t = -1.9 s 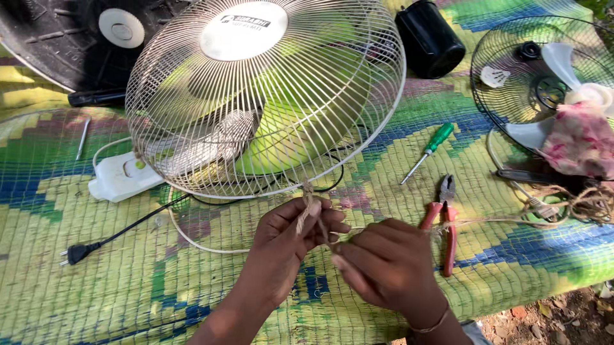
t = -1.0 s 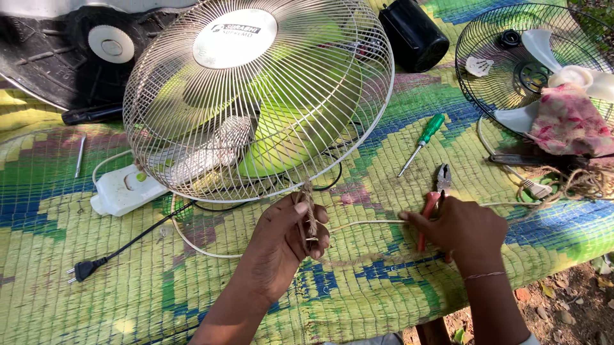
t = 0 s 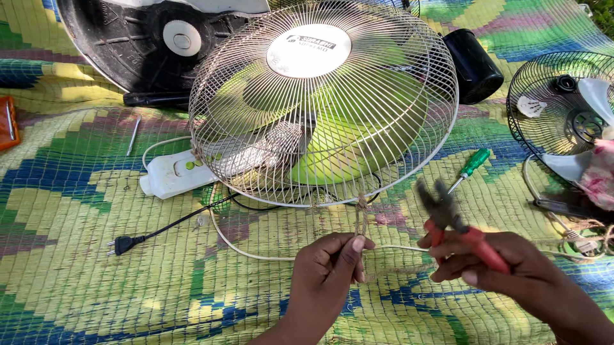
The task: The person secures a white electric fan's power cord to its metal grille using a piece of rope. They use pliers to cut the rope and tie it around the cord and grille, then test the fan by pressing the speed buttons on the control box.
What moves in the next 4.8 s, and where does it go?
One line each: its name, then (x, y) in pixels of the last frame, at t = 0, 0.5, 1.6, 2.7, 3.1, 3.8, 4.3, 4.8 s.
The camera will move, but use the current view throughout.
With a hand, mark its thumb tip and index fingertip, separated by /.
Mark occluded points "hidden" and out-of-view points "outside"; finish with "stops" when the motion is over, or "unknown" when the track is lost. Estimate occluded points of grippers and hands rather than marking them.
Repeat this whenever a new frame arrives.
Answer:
red-handled pliers: (459, 228) (413, 244) (394, 249) (378, 255) (370, 261) (382, 252) (388, 244) (377, 241)
length of jute rope: (374, 268) (378, 271) (370, 248) (361, 246) (352, 255) (351, 255) (353, 249) (340, 245)
left hand: (359, 243)/(370, 251) (364, 248)/(368, 262) (373, 262)/(372, 259) (361, 254)/(362, 264) (351, 268)/(353, 283) (349, 272)/(348, 268) (349, 268)/(353, 262) (337, 255)/(349, 244)
right hand: (469, 272)/(446, 247) (439, 271)/(415, 248) (393, 264)/(393, 278) (391, 260)/(380, 292) (377, 269)/(358, 257) (395, 260)/(382, 250) (393, 255)/(388, 240) (375, 259)/(370, 255)

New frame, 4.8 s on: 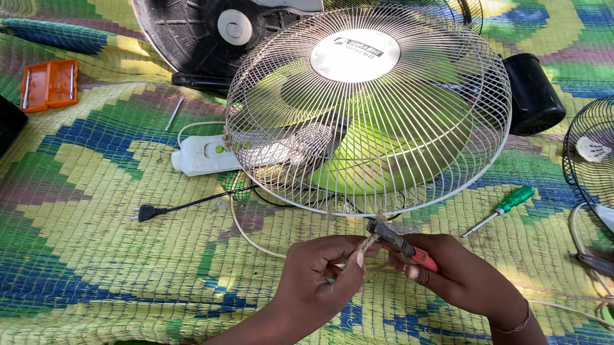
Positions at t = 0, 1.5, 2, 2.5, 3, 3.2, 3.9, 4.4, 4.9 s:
red-handled pliers: (408, 250) (392, 261) (387, 265) (387, 263) (381, 263) (381, 267) (384, 271) (417, 272) (454, 238)
length of jute rope: (367, 247) (367, 249) (367, 259) (367, 260) (367, 261) (368, 264) (370, 267) (350, 281) (382, 292)
left hand: (363, 256)/(376, 248) (364, 275)/(361, 278) (367, 283)/(362, 278) (367, 283)/(359, 283) (372, 285)/(362, 282) (370, 285)/(362, 281) (368, 288)/(357, 291) (345, 295)/(344, 309) (373, 286)/(373, 288)
right hand: (400, 268)/(394, 263) (399, 281)/(384, 258) (394, 292)/(381, 258) (394, 289)/(382, 265) (382, 285)/(374, 270) (376, 301)/(368, 267) (377, 307)/(367, 275) (440, 286)/(386, 277) (447, 249)/(450, 250)

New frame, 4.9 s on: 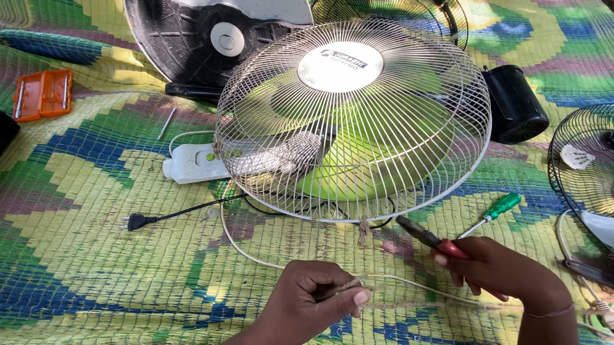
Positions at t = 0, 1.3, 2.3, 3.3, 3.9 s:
white electric fan with green blades: (347, 123) (348, 117) (222, 126) (240, 134) (240, 134)
red-handled pliers: (441, 245) (486, 255) stops
length of jute rope: (369, 299) (444, 207) (364, 195) (348, 175) (338, 198)
left hand: (360, 294)/(360, 295) (212, 119)/(233, 109) (76, 130)/(79, 97) (232, 157)/(229, 148) (235, 159)/(234, 159)
right hand: (436, 256)/(439, 258) (500, 120)/(482, 117) (374, 211)/(359, 195) (353, 180)/(346, 175) (341, 198)/(337, 195)

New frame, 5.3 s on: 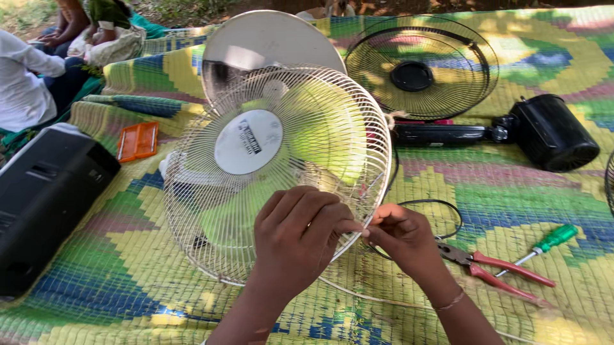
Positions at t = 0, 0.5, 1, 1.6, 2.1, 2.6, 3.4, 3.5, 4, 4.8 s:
length of jute rope: (368, 231) (366, 233) (378, 204) (369, 217) (372, 224) (365, 232) (373, 232) (373, 228) (357, 228) (378, 247)
left hand: (360, 223)/(343, 219) (404, 293)/(395, 283) (387, 264)/(382, 253) (365, 226)/(377, 223) (361, 227)/(373, 223) (364, 243)/(367, 233) (384, 257)/(392, 260) (385, 276)/(384, 277) (338, 218)/(349, 221) (364, 242)/(373, 237)
right hand: (370, 230)/(371, 222) (384, 234)/(366, 245) (400, 216)/(383, 223) (390, 245)/(382, 231) (389, 226)/(383, 218) (385, 239)/(369, 224) (384, 228)/(382, 208) (384, 233)/(382, 209) (372, 238)/(373, 222) (372, 248)/(362, 242)

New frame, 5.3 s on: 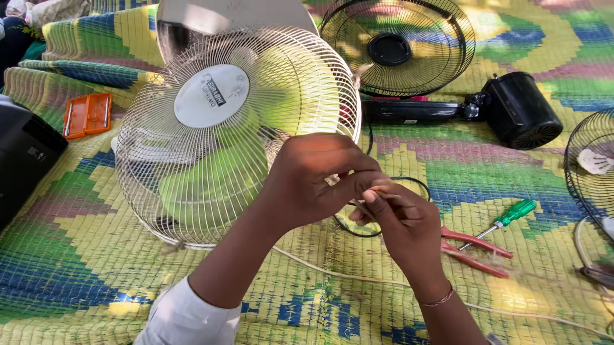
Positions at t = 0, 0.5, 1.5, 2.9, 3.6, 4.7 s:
white electric fan with green blades: (238, 139) (238, 139) (229, 161) (240, 163) (236, 159) (234, 160)
length of jute rope: (369, 199) (356, 200) (343, 257) (353, 264) (354, 267) (353, 257)
left hand: (376, 187)/(371, 180) (345, 207)/(358, 216) (348, 253)/(355, 261) (319, 247)/(334, 243) (336, 256)/(360, 272) (338, 252)/(357, 265)
right hand: (370, 197)/(363, 188) (377, 205)/(374, 197) (354, 253)/(349, 267) (360, 259)/(356, 247) (377, 268)/(371, 256) (362, 268)/(357, 255)

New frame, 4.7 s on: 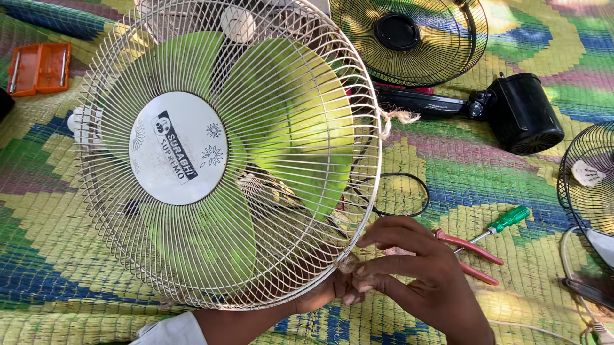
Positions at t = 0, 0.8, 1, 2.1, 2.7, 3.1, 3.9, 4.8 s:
length of jute rope: (349, 265) (352, 263) (353, 263) (345, 257) (352, 259) (341, 271) (348, 299) (360, 305)
left hand: (330, 254)/(348, 268) (336, 249)/(355, 262) (335, 246)/(354, 257) (335, 249)/(356, 253) (355, 248)/(360, 249) (351, 235)/(368, 237) (345, 286)/(367, 296) (314, 292)/(304, 311)
right hand: (364, 284)/(361, 271) (358, 267)/(369, 241) (359, 266)/(370, 248) (357, 268)/(360, 269) (353, 279)/(352, 279) (328, 302)/(334, 292) (360, 290)/(350, 276) (383, 240)/(361, 240)

